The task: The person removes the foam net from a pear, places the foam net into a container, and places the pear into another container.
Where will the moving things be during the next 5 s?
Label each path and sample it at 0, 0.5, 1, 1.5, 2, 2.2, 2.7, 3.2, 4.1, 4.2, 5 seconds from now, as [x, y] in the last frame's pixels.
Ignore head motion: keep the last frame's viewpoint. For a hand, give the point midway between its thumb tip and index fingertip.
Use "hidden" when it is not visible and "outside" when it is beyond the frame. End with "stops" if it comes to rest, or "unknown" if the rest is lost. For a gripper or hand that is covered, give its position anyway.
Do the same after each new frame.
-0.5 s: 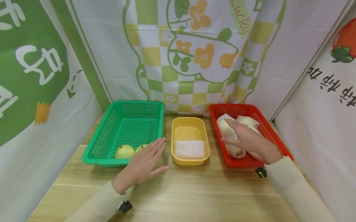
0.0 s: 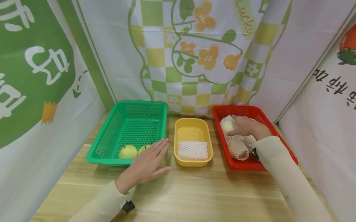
yellow-green pear: [229, 126] [227, 126] [227, 127] [229, 120] [219, 126] [210, 137] [197, 169] [194, 184] [196, 178] stops
white foam net: [228, 126] [226, 125] [226, 126] [228, 121] [219, 126] [210, 138] [197, 170] [193, 185] [196, 178] stops
right hand: [222, 124] [220, 127] [220, 126] [222, 121] [212, 125] [203, 136] [191, 167] [188, 183] [191, 175] stops

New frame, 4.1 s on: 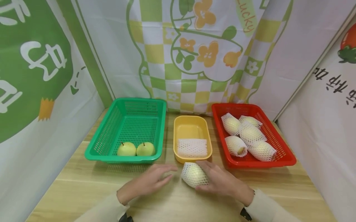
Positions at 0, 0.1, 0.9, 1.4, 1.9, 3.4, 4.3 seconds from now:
yellow-green pear: [195, 176] [194, 176] [195, 176] [193, 177] [183, 178] [172, 179] [170, 181]
white foam net: [194, 176] [194, 176] [195, 176] [194, 177] [188, 178] [193, 180] [190, 137]
left hand: [171, 171] [173, 171] [187, 174] [185, 176] [176, 174] [169, 176] [165, 178]
right hand: [190, 173] [190, 173] [189, 174] [189, 175] [188, 176] [192, 179] [191, 134]

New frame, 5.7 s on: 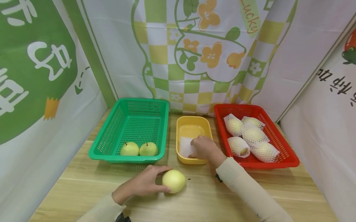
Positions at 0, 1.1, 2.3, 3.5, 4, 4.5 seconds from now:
yellow-green pear: [174, 181] [174, 181] [165, 173] [119, 134] [121, 140] [122, 140]
white foam net: [187, 146] [194, 147] stops
left hand: [169, 179] [169, 177] [166, 172] [120, 131] [121, 137] [120, 134]
right hand: [186, 151] [207, 140] [212, 150] stops

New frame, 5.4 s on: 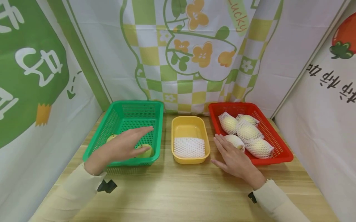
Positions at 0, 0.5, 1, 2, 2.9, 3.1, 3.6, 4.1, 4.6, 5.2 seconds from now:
yellow-green pear: [235, 143] [235, 143] [235, 143] [231, 143] [224, 127] [214, 134] [190, 169] [188, 183] [196, 180] [196, 178]
white foam net: [235, 142] [235, 142] [235, 142] [229, 143] [223, 127] [214, 134] [190, 170] [187, 183] [195, 180] [195, 178]
left hand: [147, 138] [161, 152] unknown

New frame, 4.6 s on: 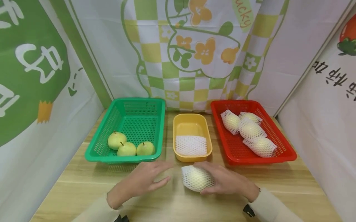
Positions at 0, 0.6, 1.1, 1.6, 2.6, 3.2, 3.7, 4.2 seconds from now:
yellow-green pear: [198, 178] [198, 177] [195, 176] [193, 177] [180, 176] [170, 176] stops
white foam net: [197, 178] [197, 176] [195, 175] [195, 176] [192, 176] [202, 173] [197, 144] [186, 137]
left hand: [169, 168] [181, 172] [186, 173] [184, 174] [178, 175] [166, 174] stops
right hand: [192, 176] [191, 174] [187, 172] [186, 173] [187, 178] [198, 171] [197, 145] [187, 135]

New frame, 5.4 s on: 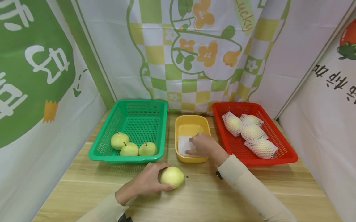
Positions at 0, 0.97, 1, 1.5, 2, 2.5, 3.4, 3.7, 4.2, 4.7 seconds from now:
yellow-green pear: [172, 178] [173, 177] [173, 177] [173, 177] [173, 177] [173, 178] [165, 163] [150, 140] [142, 129] [139, 134]
left hand: [168, 176] [168, 176] [168, 176] [169, 175] [169, 175] [171, 176] [166, 162] [152, 140] [142, 128] [139, 132]
right hand: [185, 150] [184, 146] [184, 145] [197, 136] [211, 142] [212, 149] stops

